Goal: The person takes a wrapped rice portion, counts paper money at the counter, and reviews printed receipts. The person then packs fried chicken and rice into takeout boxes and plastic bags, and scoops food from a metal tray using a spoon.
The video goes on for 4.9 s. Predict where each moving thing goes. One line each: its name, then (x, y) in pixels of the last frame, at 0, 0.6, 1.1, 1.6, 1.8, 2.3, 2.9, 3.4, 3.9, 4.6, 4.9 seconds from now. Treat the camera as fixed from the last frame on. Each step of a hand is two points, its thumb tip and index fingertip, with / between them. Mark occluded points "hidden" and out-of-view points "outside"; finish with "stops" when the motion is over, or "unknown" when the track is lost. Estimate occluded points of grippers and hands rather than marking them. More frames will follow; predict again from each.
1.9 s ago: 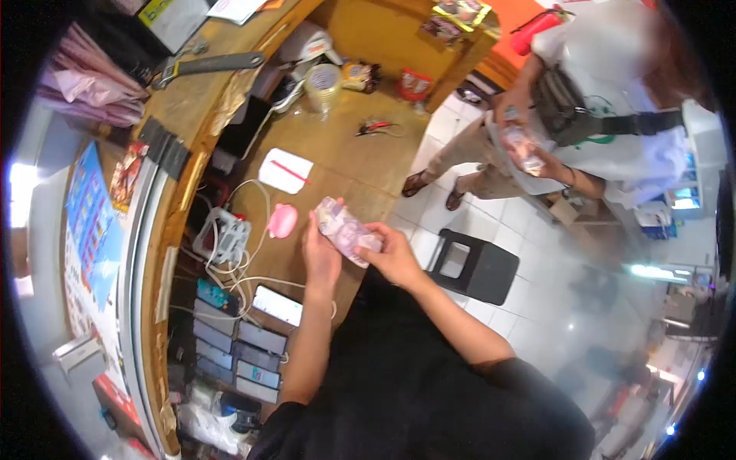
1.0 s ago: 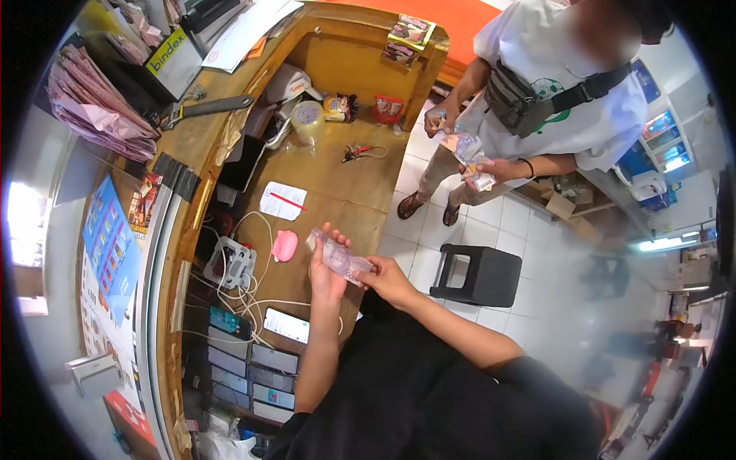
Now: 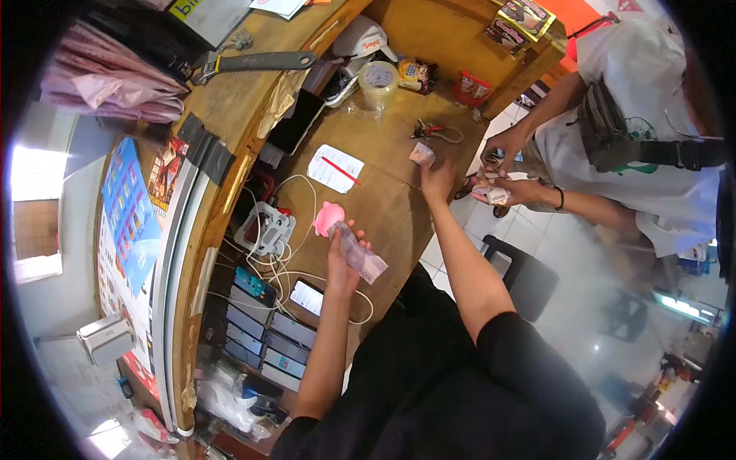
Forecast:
stack of banknotes: (360, 254) (384, 213) (385, 220) (366, 234) (373, 219) (343, 216) (354, 216) (356, 230) (365, 219) (349, 215) (354, 219)
folded banknote: (422, 154) (391, 216) hidden hidden hidden hidden hidden hidden hidden hidden hidden
folded banknote: hidden hidden (421, 162) (405, 169) (383, 197) (337, 194) hidden hidden hidden hidden hidden
pink coin purse: (329, 217) (329, 217) (329, 217) (329, 217) (329, 217) (329, 217) (329, 217) (329, 217) (325, 216) (338, 232) (337, 233)
left hand: (335, 226)/(351, 219) (388, 193)/(388, 187) (366, 191)/(376, 180) (364, 209)/(361, 198) (381, 199)/(373, 191) (347, 194)/(337, 184) (341, 197)/(352, 190) (338, 223)/(339, 210) (325, 221)/(304, 200) (342, 243)/(336, 228) (336, 238)/(333, 229)
right hand: (430, 155)/(445, 155) (395, 202)/(395, 198) (394, 229)/(397, 228) (416, 162)/(418, 156) (392, 199)/(393, 195) (362, 193)/(365, 188) (355, 216)/(356, 200) (364, 212)/(357, 206) (365, 213)/(359, 213) (346, 220)/(348, 213) (354, 223)/(354, 214)

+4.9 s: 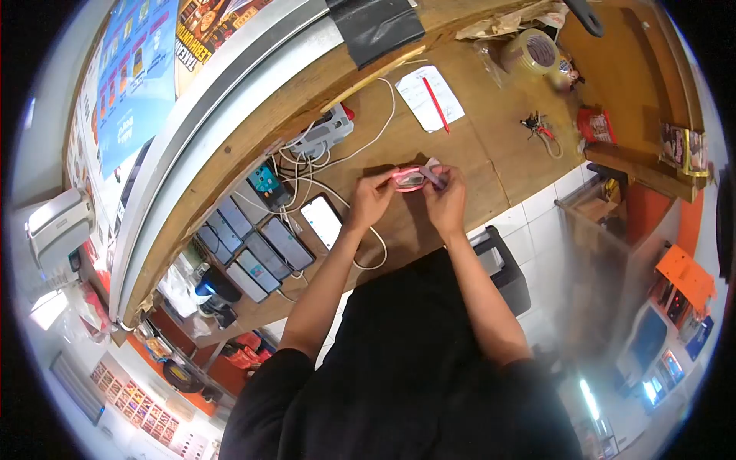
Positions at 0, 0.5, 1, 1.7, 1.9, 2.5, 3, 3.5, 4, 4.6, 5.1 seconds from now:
stack of banknotes: (434, 174) (406, 183) (400, 180) hidden hidden hidden hidden hidden hidden hidden hidden
pink coin purse: (408, 179) (398, 180) (399, 181) (415, 179) (415, 180) (392, 170) (370, 162) stops
long printed receipt: hidden hidden hidden hidden hidden (198, 295) (198, 294) (212, 350) (217, 394) (205, 396) (176, 377)
left hand: (399, 180)/(399, 167) (397, 178)/(397, 168) (393, 177)/(395, 166) (402, 191)/(405, 176) (395, 185)/(398, 173) (344, 330)/(339, 325) (335, 384)/(338, 376) (259, 379)/(262, 369) (207, 388)/(205, 381) (202, 387)/(206, 385) (177, 374)/(181, 368)
right hand: (431, 177)/(436, 169) (417, 184)/(413, 174) (410, 177)/(410, 168) (418, 180)/(412, 165) (414, 180)/(412, 172) (324, 185)/(322, 181) (211, 302)/(205, 289) (233, 362)/(226, 354) (230, 397)/(227, 389) (202, 393)/(203, 387) (171, 375)/(168, 368)

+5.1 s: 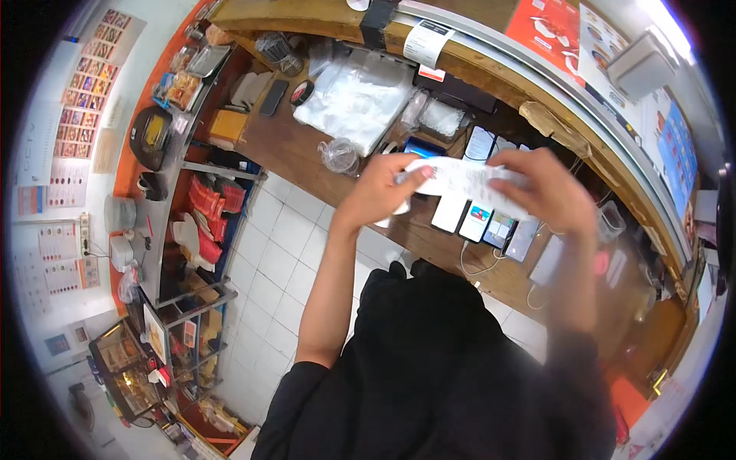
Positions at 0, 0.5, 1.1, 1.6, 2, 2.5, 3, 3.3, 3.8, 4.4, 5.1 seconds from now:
long printed receipt: (462, 181) (477, 120) (479, 81) hidden hidden hidden hidden hidden hidden hidden hidden
short printed order slip: (394, 210) (419, 221) (257, 287) (166, 275) (133, 287) (138, 378) (114, 389) stops
clear plastic glove: hidden hidden hidden hidden hidden (145, 338) (145, 338) (145, 339) (138, 348) (140, 363) (142, 374)
left hand: (434, 172)/(432, 176) (452, 172)/(452, 168) (253, 278)/(247, 270) (163, 283)/(155, 274) (131, 295)/(121, 289) (136, 380)/(132, 380) (111, 391)/(108, 388) (110, 389)/(107, 387) (111, 390)/(107, 388) (132, 374)/(131, 373) (138, 387)/(137, 386)
right hand: (494, 181)/(492, 168) (504, 65)/(508, 59) (499, 74)/(504, 59) (181, 218)/(185, 209) (133, 284)/(130, 283) (147, 321)/(149, 319) (135, 348)/(136, 346) (141, 348)/(138, 345) (130, 355)/(130, 354) (136, 370)/(135, 370) (133, 379)/(132, 376)

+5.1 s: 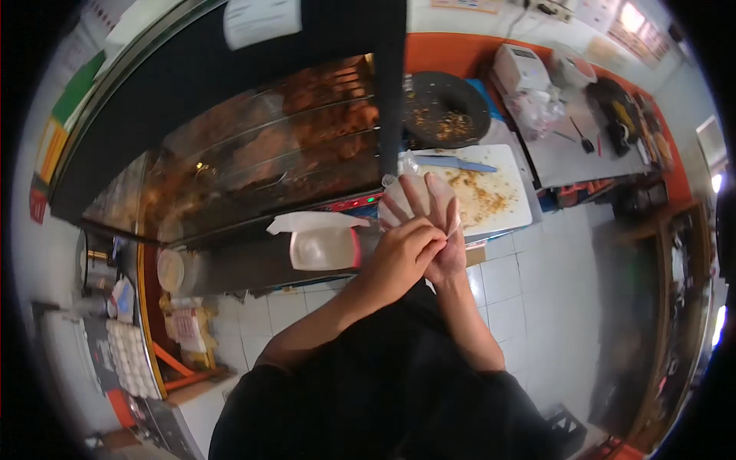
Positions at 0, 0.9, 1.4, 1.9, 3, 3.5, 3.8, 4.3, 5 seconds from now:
clear plastic glove: (423, 207) (417, 228) (351, 159) (360, 144) (417, 261) (471, 223) (452, 210) (413, 149) (413, 149)
sliding glass door of food warmer: (305, 144) (278, 151) (231, 169) (227, 169) (314, 137) (318, 138) (318, 138) (318, 138) hidden
piece of fried chicken: hidden hidden hidden (332, 135) (338, 210) (340, 235) (340, 235) (337, 246) (472, 241)
red and white takeout box with rice: (323, 246) (323, 246) (323, 246) (323, 246) (323, 246) (323, 246) (323, 246) (324, 248) (458, 250)
left hand: (440, 238)/(438, 230) (330, 156)/(341, 134) (257, 177)/(248, 158) (264, 174)/(250, 156) (376, 210)/(379, 167) (465, 206)/(473, 173) (451, 183)/(447, 167) (297, 243)/(284, 243) (442, 242)/(441, 245)
right hand: (458, 198)/(421, 174) (399, 187)/(396, 173) (309, 143)/(313, 111) (312, 134)/(322, 104) (392, 232)/(395, 226) (469, 196)/(482, 188) (479, 214)/(492, 194) (418, 180)/(417, 172) (538, 248)/(528, 237)

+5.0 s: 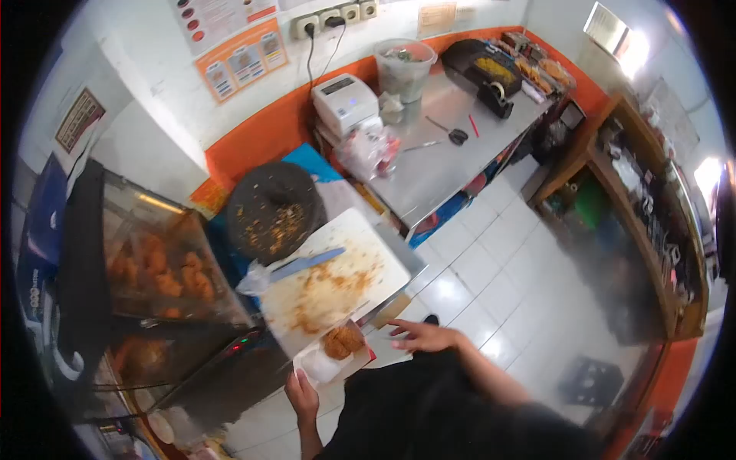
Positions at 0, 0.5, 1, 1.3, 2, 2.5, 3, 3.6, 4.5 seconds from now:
piece of fried chicken: (342, 342) (463, 177) (465, 141) stops
red and white takeout box with rice: (332, 354) (454, 179) (456, 135) stops
plastic bag of sauce sachets: (368, 151) (368, 151) (383, 137) (381, 146) (391, 165) (394, 171) (393, 177) (390, 187) (395, 182)
left hand: (301, 367)/(306, 365) (403, 164)/(399, 161) (380, 103)/(373, 98) (375, 117)/(371, 105) (378, 128)/(364, 112) (384, 136)/(367, 123) (397, 162)/(373, 147) (401, 189)/(375, 172) (401, 187)/(376, 172)
right hand: (395, 340)/(389, 321) (483, 178)/(476, 171) (445, 113)/(442, 104) (412, 109)/(405, 105) (391, 155)/(384, 154) (396, 163)/(389, 164) (395, 163)/(384, 164) (396, 161)/(388, 167) (401, 116)/(396, 116)

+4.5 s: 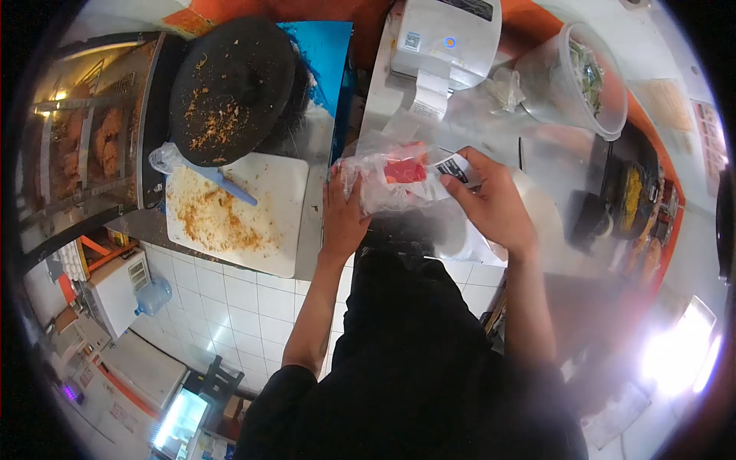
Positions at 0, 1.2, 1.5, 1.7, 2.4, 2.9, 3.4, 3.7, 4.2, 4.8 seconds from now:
plastic bag of sauce sachets: (391, 178) (370, 178) (368, 177) (367, 174) (376, 177) stops
white printed label strip: (452, 171) (400, 179) (403, 176) (398, 175) (392, 177) (438, 237) (552, 266) (587, 307) (614, 290) (588, 196)
small clear plastic bag: hidden hidden hidden hidden hidden (442, 285) (505, 332) (549, 338) (596, 286) (597, 247)
left hand: (371, 210)/(360, 168) (377, 190)/(373, 178) (378, 194)/(377, 179) (370, 190)/(374, 178) (372, 209)/(378, 196) (431, 274)/(444, 254) (536, 299)/(540, 280) (565, 316)/(570, 298) (597, 281)/(598, 269) (602, 238)/(604, 223)
right hand: (446, 183)/(445, 167) (429, 174)/(423, 157) (418, 181)/(413, 157) (411, 181)/(410, 160) (431, 201)/(425, 185) (477, 259)/(467, 218) (564, 270)/(559, 242) (584, 312)/(584, 293) (616, 278)/(615, 276) (600, 195)/(602, 184)

